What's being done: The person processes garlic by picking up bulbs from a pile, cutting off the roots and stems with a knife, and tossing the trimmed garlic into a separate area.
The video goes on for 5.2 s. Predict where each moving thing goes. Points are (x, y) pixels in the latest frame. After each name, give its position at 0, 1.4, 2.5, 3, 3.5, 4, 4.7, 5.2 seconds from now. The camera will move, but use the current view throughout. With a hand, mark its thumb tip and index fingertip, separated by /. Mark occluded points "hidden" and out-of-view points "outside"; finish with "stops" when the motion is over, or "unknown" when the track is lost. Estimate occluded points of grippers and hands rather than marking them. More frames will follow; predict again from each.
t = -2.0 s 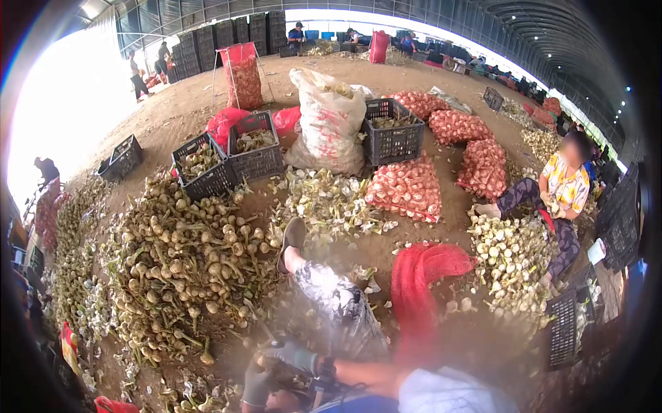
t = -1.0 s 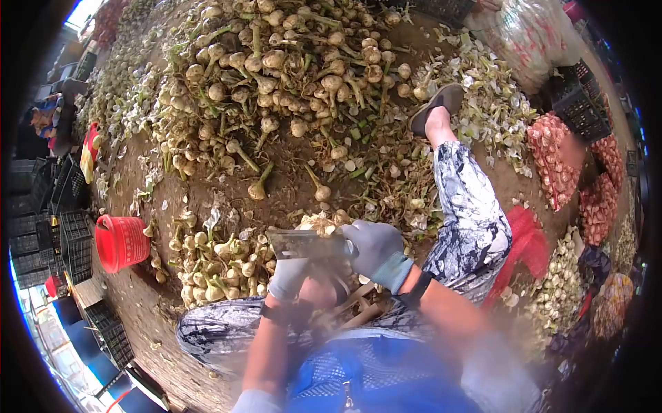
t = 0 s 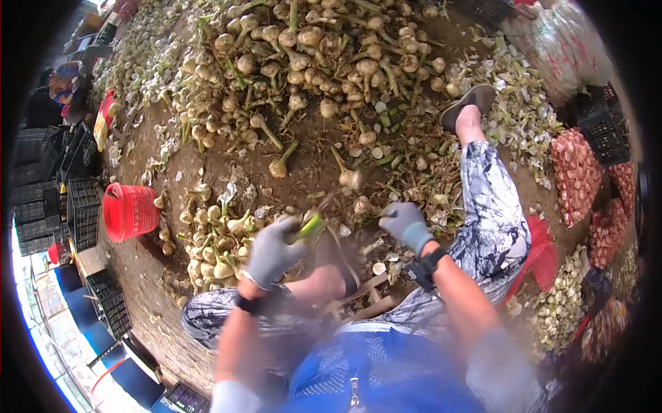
broad-bladed knife: (370, 210) (337, 234) (414, 167) (420, 163) (352, 228) (375, 196) (422, 164) (406, 165)
garlic bulb: (277, 168) (346, 213) hidden hidden hidden hidden hidden hidden
garlic bulb: (348, 178) (348, 178) (348, 178) (368, 187) (360, 209) (357, 219) hidden hidden
garlic bulb: (362, 205) (362, 205) (362, 205) (362, 205) (362, 205) (362, 205) (362, 205) (384, 202)
left hand: (302, 241)/(297, 234) (351, 233)/(345, 206) (281, 226)/(276, 205) (371, 201)/(367, 176) (366, 226)/(363, 199) (369, 240)/(365, 209) (288, 236)/(283, 225) (382, 210)/(375, 185)
right hand: (383, 219)/(383, 213) (381, 238)/(375, 228) (394, 195)/(395, 195) (398, 192)/(401, 194) (388, 234)/(385, 219) (394, 220)/(391, 214) (404, 202)/(406, 199) (391, 193)/(392, 188)

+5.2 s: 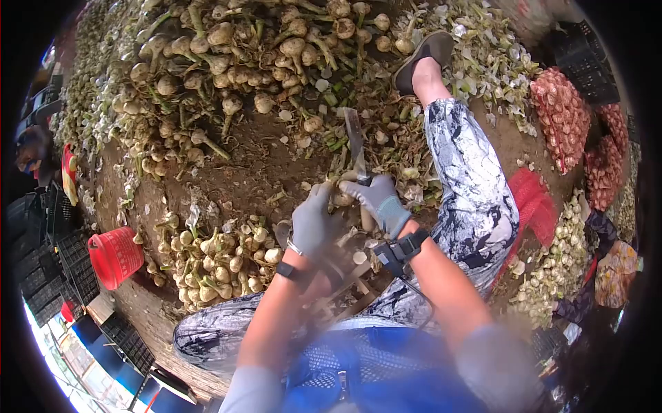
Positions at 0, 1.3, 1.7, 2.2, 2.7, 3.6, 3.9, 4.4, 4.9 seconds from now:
broad-bladed knife: (357, 149) (295, 207) (364, 133) (353, 133) (367, 162) (305, 237) (298, 245) (334, 209) (347, 173)
garlic bulb: (339, 197) (300, 231) hidden hidden hidden hidden hidden hidden hidden
garlic bulb: (264, 102) (264, 102) (264, 102) (286, 140) (322, 202) (300, 217) (289, 225) (298, 259) hidden
left hand: (340, 206)/(326, 179) (311, 250)/(314, 239) (241, 222)/(237, 208) (272, 123)/(269, 111) (326, 208)/(333, 199) (316, 244)/(300, 209) (306, 249)/(290, 215) (315, 274)/(305, 249) (235, 279)/(229, 263)
right hand: (345, 185)/(347, 178) (335, 227)/(334, 217) (351, 183)/(352, 177) (338, 177)/(341, 173) (341, 213)/(342, 204) (348, 235)/(336, 221) (340, 233)/(328, 224) (348, 226)/(349, 216) (352, 217)/(358, 210)

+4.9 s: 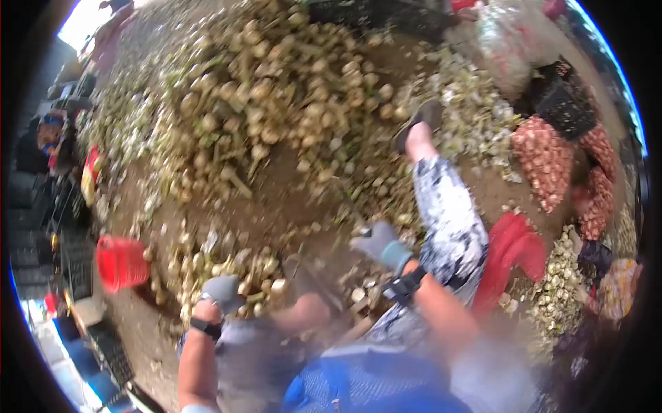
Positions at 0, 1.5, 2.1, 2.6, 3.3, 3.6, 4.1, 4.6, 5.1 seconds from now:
broad-bladed knife: (352, 212) (328, 241) (350, 220) (333, 221) (360, 193) (368, 188) (377, 171) (320, 240) (345, 209)
garlic bulb: (324, 176) (324, 227) (316, 247) (308, 245) hidden hidden hidden hidden hidden
garlic bulb: (228, 173) (228, 173) (228, 173) (228, 173) (228, 173) (228, 173) (342, 208) (329, 226) (327, 240)
left hand: (248, 291)/(244, 277) (335, 247)/(329, 228) (332, 256)/(319, 230) (321, 257)/(313, 240) (234, 253)/(229, 246) (246, 181)/(236, 186) (320, 218)/(321, 204) (338, 237)/(335, 217) (346, 250)/(337, 233)
right hand: (353, 246)/(359, 243) (358, 247)/(356, 237) (369, 238)/(367, 233) (354, 245)/(354, 238) (358, 235)/(361, 230) (354, 222)/(356, 217) (348, 202)/(349, 196) (359, 242)/(353, 230) (365, 234)/(367, 229)

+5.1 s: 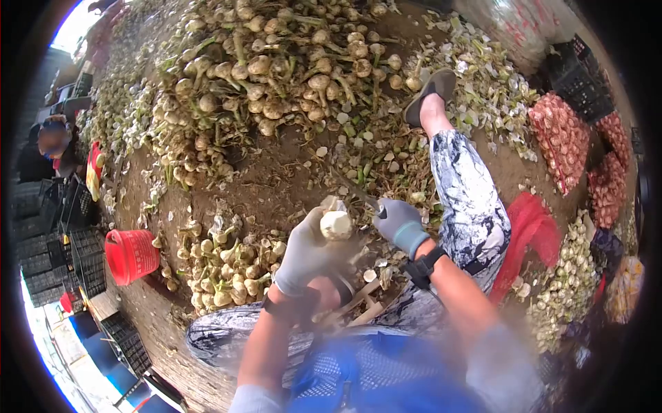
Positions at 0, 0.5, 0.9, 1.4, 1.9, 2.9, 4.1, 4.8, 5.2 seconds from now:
broad-bladed knife: (355, 189) (371, 213) (377, 160) (383, 153) (402, 154) (328, 230) (417, 147) (431, 147) (337, 193)
garlic bulb: (335, 224) (263, 228) hidden hidden hidden hidden hidden hidden hidden
garlic bulb: (267, 127) (267, 127) (267, 127) (295, 148) (365, 202) (328, 213) hidden hidden hidden
garlic bulb: hidden hidden hidden hidden hidden hidden hidden (338, 114) (348, 173)
left hand: (356, 238)/(345, 219) (277, 253)/(280, 248) (255, 156)/(249, 153) (320, 159)/(309, 152) (375, 219)/(364, 183) (341, 232)/(330, 207) (318, 80)/(303, 54) (347, 125)/(335, 108) (364, 196)/(362, 194)
right hand: (376, 215)/(378, 209) (387, 234)/(389, 228) (366, 198)/(367, 192) (366, 190)/(368, 182) (368, 194)/(366, 183) (365, 226)/(356, 216) (389, 181)/(386, 177) (404, 173)/(401, 170) (380, 200)/(378, 187)

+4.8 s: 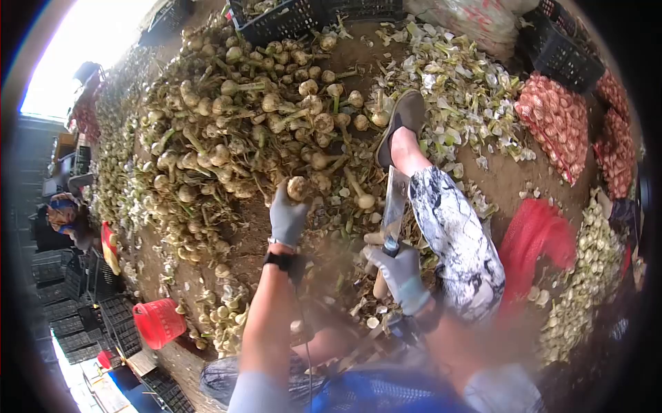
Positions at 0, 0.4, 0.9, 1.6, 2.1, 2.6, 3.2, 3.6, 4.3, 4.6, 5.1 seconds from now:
broad-bladed knife: (394, 210) (299, 287) (294, 302) (296, 306) (337, 249) (317, 274) (385, 233) (391, 217) (365, 228) (305, 299) (334, 250)
garlic bulb: (299, 188) (303, 269) (291, 291) (293, 295) (298, 284) (291, 305) hidden hidden hidden hidden hidden
garlic bulb: hidden (344, 197) (344, 197) (344, 197) (344, 197) (344, 197) (344, 197) (344, 196) (314, 279) (299, 287) (301, 305)
left hand: (310, 199)/(295, 181) (322, 288)/(323, 283) (309, 309)/(307, 303) (308, 316)/(303, 297) (296, 304)/(297, 284) (293, 301)/(295, 288) (255, 326)/(255, 319) (350, 207)/(329, 189) (333, 284)/(326, 262) (310, 302)/(303, 273) (315, 315)/(311, 287)
right hand: (366, 250)/(366, 241) (342, 284)/(337, 274) (336, 298)/(327, 289) (336, 297)/(330, 289) (321, 295)/(315, 278) (315, 313)/(309, 295) (353, 264)/(353, 263) (361, 250)/(362, 243) (341, 272)/(344, 259) (346, 295)/(333, 286) (357, 269)/(357, 262)

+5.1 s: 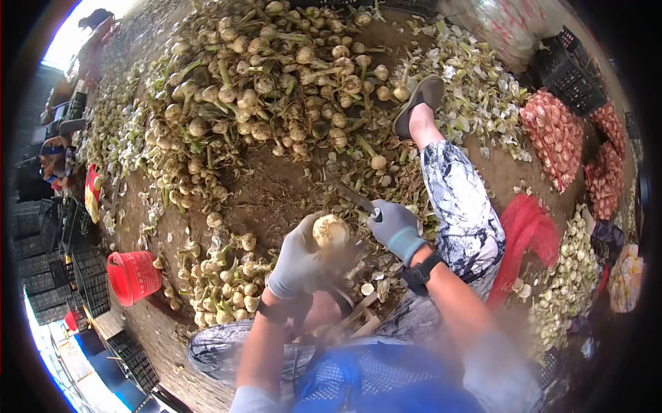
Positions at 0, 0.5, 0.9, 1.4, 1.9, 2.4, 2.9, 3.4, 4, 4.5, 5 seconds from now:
broad-bladed knife: (353, 196) (366, 216) (388, 156) (395, 154) (371, 181) (320, 241) (333, 200) (424, 149) (449, 149) (341, 216) (360, 204)
garlic bulb: hidden hidden hidden (353, 169) (334, 218) (323, 223) (321, 236) hidden hidden hidden hidden
garlic bulb: (379, 162) (379, 162) (379, 162) (379, 162) (379, 162) (379, 162) (379, 162) (379, 162) (373, 158) (349, 205) (339, 227)
left hand: (344, 246)/(338, 219) (295, 272)/(296, 261) (332, 153)/(340, 138) (353, 172)/(356, 165) (351, 232)/(336, 204) (332, 250)/(316, 215) (341, 262)/(345, 243) (271, 262)/(269, 244) (375, 168)/(370, 150) (359, 221)/(351, 199) (355, 241)/(346, 217)
right hand: (374, 217)/(373, 212) (377, 234)/(378, 230) (373, 198)/(372, 197) (384, 187)/(388, 184) (355, 225)/(354, 210) (360, 235)/(352, 227) (356, 227)/(356, 216) (394, 192)/(389, 190) (413, 175)/(409, 172) (375, 225)/(372, 209) (369, 223)/(372, 217)

